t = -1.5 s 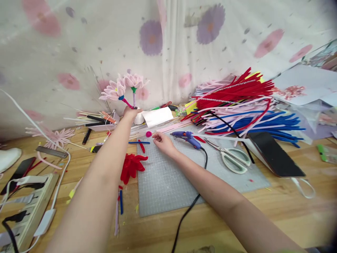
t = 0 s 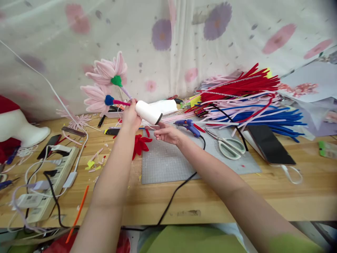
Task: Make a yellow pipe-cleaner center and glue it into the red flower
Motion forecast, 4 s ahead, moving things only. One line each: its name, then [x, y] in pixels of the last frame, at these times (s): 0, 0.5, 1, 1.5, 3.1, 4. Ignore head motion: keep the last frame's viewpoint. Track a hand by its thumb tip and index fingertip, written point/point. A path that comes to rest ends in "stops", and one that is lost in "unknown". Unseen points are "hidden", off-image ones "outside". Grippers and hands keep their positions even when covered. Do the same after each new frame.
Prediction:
white thread spool holding pink pipe-cleaner flowers: [148, 112] [149, 133] [139, 132] [114, 126] hidden [151, 120]
white-handled scissors: [226, 144] [226, 144] [226, 144] [226, 144] [225, 146] [182, 145]
length of white thread: hidden hidden [164, 138] [170, 142] [169, 161] [173, 161]
left hand: [133, 95]/[138, 99] [131, 119]/[137, 121] [119, 121]/[126, 121] [90, 117]/[100, 115] unknown
right hand: [154, 131]/[150, 123] [162, 130]/[163, 133] [178, 143]/[182, 144] [203, 146]/[204, 148] [220, 145]/[225, 141] [180, 157]/[187, 149]

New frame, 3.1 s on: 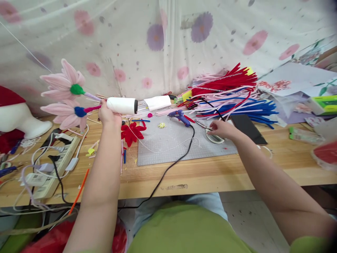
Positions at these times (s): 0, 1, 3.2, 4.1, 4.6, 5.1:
white thread spool holding pink pipe-cleaner flowers: hidden [145, 108] [138, 100] stops
white-handled scissors: [212, 134] [173, 129] [202, 125] [203, 126] [206, 127] [206, 127]
length of white thread: [163, 149] [165, 144] [165, 144] [165, 144] [169, 147] [160, 142]
right hand: [207, 132]/[211, 129] [170, 138]/[177, 134] [202, 127]/[205, 123] [203, 128]/[203, 122] [191, 135]/[191, 136] [182, 125]/[187, 125]

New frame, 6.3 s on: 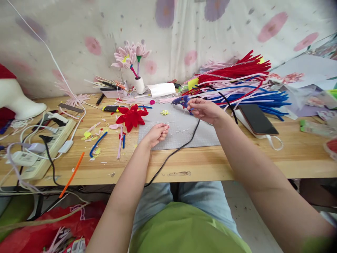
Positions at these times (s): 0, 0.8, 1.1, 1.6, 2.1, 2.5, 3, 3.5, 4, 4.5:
length of white thread: [178, 129] [173, 130] [169, 127] [169, 126] [174, 124] [171, 122] stops
left hand: [169, 127]/[167, 128] [164, 125]/[166, 125] [172, 130]/[173, 130] [166, 124]/[166, 125] [172, 125]/[173, 128] [171, 122]/[172, 121] [171, 121]/[171, 122] stops
right hand: [189, 105]/[189, 104] [174, 124]/[176, 125] [170, 126]/[170, 126] [172, 125]/[172, 126] [176, 119]/[177, 119] [171, 122]/[172, 122] [171, 123]/[171, 123] [169, 124]/[170, 127] stops

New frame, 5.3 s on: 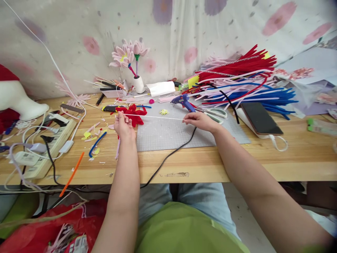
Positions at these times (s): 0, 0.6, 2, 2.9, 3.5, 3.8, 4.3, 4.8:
length of white thread: [154, 117] [153, 115] [162, 136] [159, 129] [158, 134] stops
left hand: [118, 108]/[121, 113] [108, 111]/[113, 116] [155, 113]/[153, 115] [163, 115]/[163, 116] [161, 117]/[161, 113] [161, 118]/[159, 113] [162, 121]/[161, 115] [162, 120]/[162, 117]
right hand: [184, 121]/[184, 123] [183, 114]/[187, 115] [171, 116]/[180, 120] [165, 108]/[171, 113] [159, 119]/[161, 118] [160, 117]/[161, 121] [159, 120]/[164, 122] [162, 124]/[159, 122]

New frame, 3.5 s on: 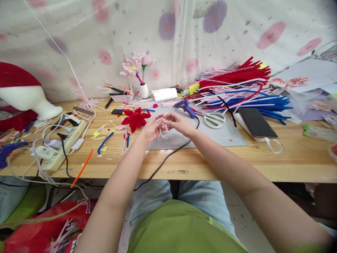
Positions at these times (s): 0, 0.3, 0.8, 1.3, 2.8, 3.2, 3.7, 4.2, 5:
length of white thread: [161, 134] [161, 134] [161, 134] [161, 134] [155, 124] [155, 121] [153, 119] [153, 117] [162, 120]
left hand: [164, 119]/[164, 115] [164, 120]/[162, 116] [164, 122]/[164, 118] [165, 122]/[165, 119] [150, 109]/[150, 111] [149, 109]/[150, 110] [147, 108]/[148, 109] [145, 106]/[146, 106] [146, 108]/[146, 111]
right hand: [162, 120]/[164, 120] [163, 119]/[164, 122] [162, 121]/[166, 124] [165, 125]/[162, 124] [159, 133]/[161, 129] [159, 130]/[160, 126] [157, 131]/[159, 127] [156, 130]/[160, 126] [170, 123]/[172, 124]

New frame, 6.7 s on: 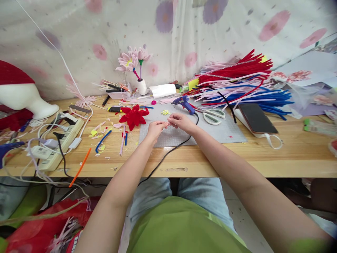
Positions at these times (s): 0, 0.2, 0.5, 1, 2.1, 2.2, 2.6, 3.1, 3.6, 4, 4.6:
white-handled scissors: [211, 115] [211, 115] [211, 115] [211, 115] [208, 115] [209, 115] [227, 118] [210, 119] [180, 116] [193, 120] [205, 127]
length of white thread: [167, 125] [169, 124] [165, 129] [172, 125] [157, 120] stops
left hand: [170, 122]/[169, 125] [171, 121]/[169, 125] [171, 122]/[170, 124] [174, 121]/[176, 122] [159, 121]/[158, 123] stops
right hand: [167, 118]/[170, 122] [170, 118]/[166, 120] [168, 120]/[169, 122] [173, 116]/[175, 119] [209, 116]/[210, 114] [212, 116]/[212, 114] [220, 123]/[226, 119] [203, 124]/[207, 122] [175, 118]/[178, 120] [184, 122]/[191, 120] [235, 115]/[233, 115]

